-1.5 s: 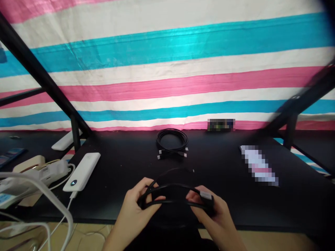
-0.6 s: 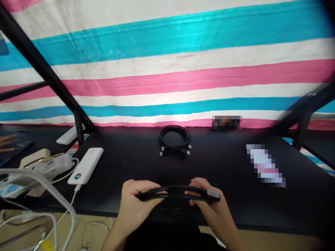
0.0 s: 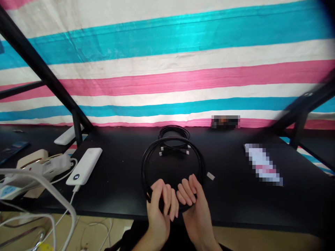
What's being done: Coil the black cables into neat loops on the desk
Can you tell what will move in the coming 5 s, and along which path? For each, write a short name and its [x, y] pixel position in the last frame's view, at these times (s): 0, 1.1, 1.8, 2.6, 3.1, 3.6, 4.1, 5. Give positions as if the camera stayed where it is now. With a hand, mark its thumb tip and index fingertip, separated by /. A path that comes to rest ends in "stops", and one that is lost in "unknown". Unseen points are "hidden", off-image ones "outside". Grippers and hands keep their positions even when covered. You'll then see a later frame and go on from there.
black cable with silver plugs: [174, 173] [189, 202] [196, 182] [174, 136] stops
left hand: [163, 180]/[165, 208] [149, 180]/[151, 200] [164, 173]/[168, 171] [172, 148]/[174, 155] [172, 140]/[174, 154] [146, 135]/[148, 142] stops
right hand: [192, 174]/[195, 196] [201, 195]/[200, 193] unknown

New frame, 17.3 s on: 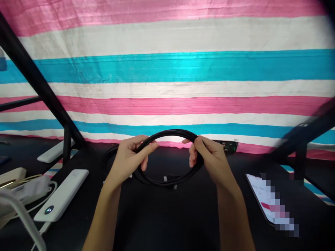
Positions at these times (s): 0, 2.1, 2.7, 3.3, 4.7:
black cable with silver plugs: [169, 158] [164, 144] [164, 129] [159, 152] [145, 154]
left hand: [157, 143]/[156, 146] [76, 122]/[84, 129] [75, 126]/[79, 130] [113, 120]/[117, 126] [104, 124]/[105, 125]
right hand: [194, 137]/[184, 146] [267, 134]/[253, 135] [314, 131]/[297, 146] [195, 139]/[184, 144] [210, 145]/[205, 144]

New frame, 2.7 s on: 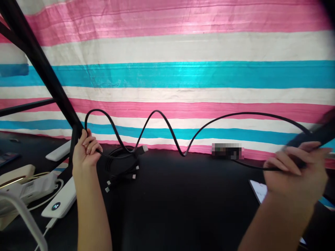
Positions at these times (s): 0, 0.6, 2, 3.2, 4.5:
black cable with silver plugs: [170, 131] [165, 152] [150, 154] [169, 158] [187, 156]
left hand: [86, 126]/[90, 130] [124, 121]/[126, 127] [113, 124]/[114, 126] [157, 135]/[155, 135] [177, 152]/[169, 136]
right hand: [313, 137]/[298, 151] [199, 141]/[188, 145] [213, 148]/[208, 147] [189, 151]/[181, 146] [209, 142]/[202, 143]

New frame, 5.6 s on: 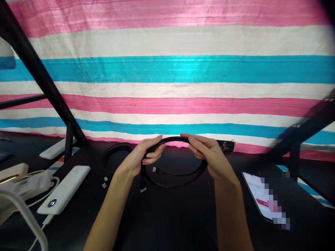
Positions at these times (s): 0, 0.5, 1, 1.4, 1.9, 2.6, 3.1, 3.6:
black cable with silver plugs: [174, 162] [183, 149] [182, 135] [175, 136] [177, 145] [178, 144] [182, 149] [174, 160]
left hand: [164, 135]/[159, 152] [170, 139]/[163, 150] [164, 135]/[154, 130] [162, 133]/[151, 150] [164, 138]/[155, 155] [156, 127]/[164, 140] [150, 124]/[165, 126] [169, 136]/[172, 140]
right hand: [188, 137]/[179, 135] [202, 136]/[197, 129] [218, 134]/[213, 128] [198, 125]/[193, 121] [195, 129]/[192, 125] [201, 127]/[197, 136] [211, 129]/[204, 125] [185, 139]/[183, 142]

